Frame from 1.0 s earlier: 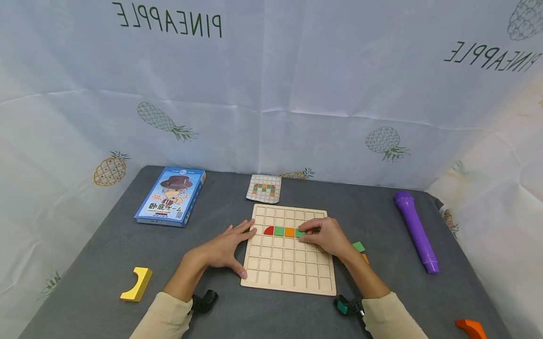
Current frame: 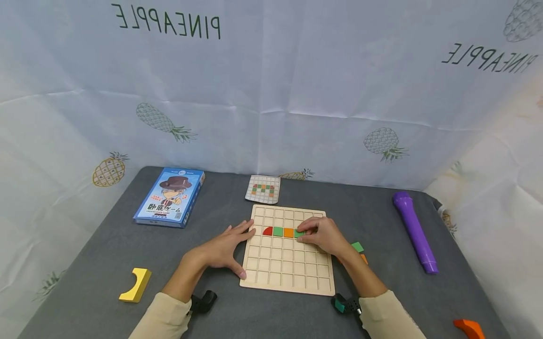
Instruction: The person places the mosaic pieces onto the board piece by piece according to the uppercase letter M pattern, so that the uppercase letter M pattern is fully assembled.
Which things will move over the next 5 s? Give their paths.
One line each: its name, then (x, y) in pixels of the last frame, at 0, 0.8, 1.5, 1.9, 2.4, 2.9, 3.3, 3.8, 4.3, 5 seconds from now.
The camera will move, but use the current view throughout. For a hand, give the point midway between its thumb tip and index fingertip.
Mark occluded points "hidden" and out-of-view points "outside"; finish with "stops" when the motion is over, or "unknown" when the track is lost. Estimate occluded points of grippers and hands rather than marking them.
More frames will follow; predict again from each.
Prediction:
red quarter-circle tile: hidden hidden (351, 253) (351, 253) (351, 253) (350, 252) (350, 253) (352, 250) (349, 244) (339, 242)
right hand: (297, 239) (305, 234) (342, 233) (354, 242) (356, 254) (353, 255) (353, 256) (354, 255) (352, 250) (341, 247)

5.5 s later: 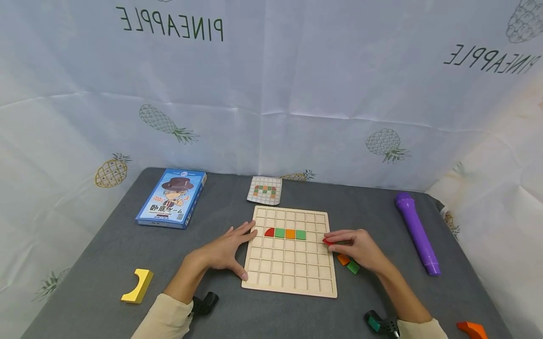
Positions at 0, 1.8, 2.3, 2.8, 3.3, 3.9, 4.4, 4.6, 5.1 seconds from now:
red quarter-circle tile: (327, 241) (311, 235) stops
right hand: (328, 248) (311, 243) (310, 242) (310, 243) (310, 242) (317, 234) (338, 234) (345, 236) (349, 246)

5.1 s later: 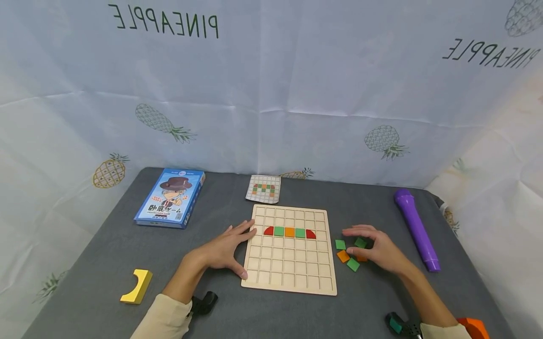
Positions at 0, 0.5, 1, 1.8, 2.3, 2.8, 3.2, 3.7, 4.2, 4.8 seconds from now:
green square tile: (340, 245) (340, 245) (340, 246) (342, 247) (341, 238) (327, 237) (306, 237) (282, 242) (270, 240) (269, 241)
right hand: (348, 244) (343, 249) (342, 252) (344, 252) (345, 244) (331, 241) (308, 243) (283, 246) (270, 244) (268, 246)

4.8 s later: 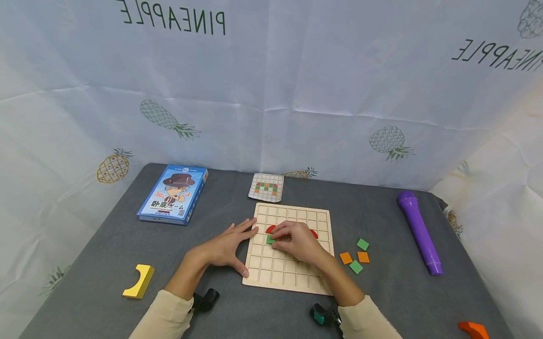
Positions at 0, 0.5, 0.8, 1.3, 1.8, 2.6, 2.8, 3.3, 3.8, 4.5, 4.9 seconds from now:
right hand: (270, 245) (268, 245) (267, 245) (268, 246) (268, 247) (274, 239) (277, 238) (296, 236) (330, 237) (347, 252) (349, 261)

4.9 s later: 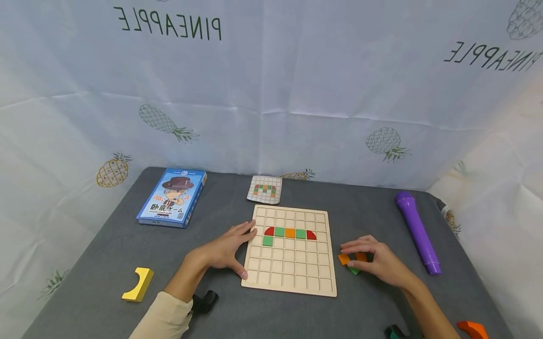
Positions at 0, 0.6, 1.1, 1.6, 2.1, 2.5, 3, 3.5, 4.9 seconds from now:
orange square tile: (344, 259) (343, 260) (340, 260) (341, 260) (343, 257) (346, 252) (335, 247) (313, 246) (269, 251)
right hand: (347, 261) (347, 266) (345, 265) (344, 267) (346, 265) (346, 261) (336, 253) (313, 250) (268, 257)

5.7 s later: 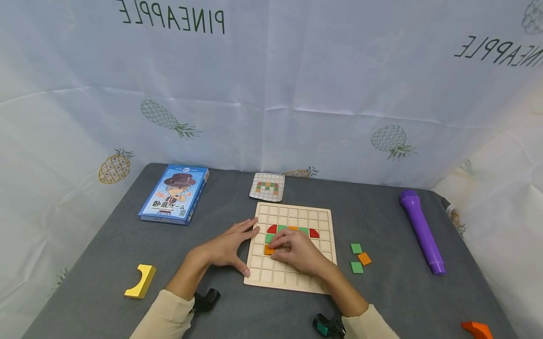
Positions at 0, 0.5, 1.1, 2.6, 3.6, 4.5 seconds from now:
right hand: (268, 255) (268, 257) (268, 257) (308, 255) (357, 252) (358, 254)

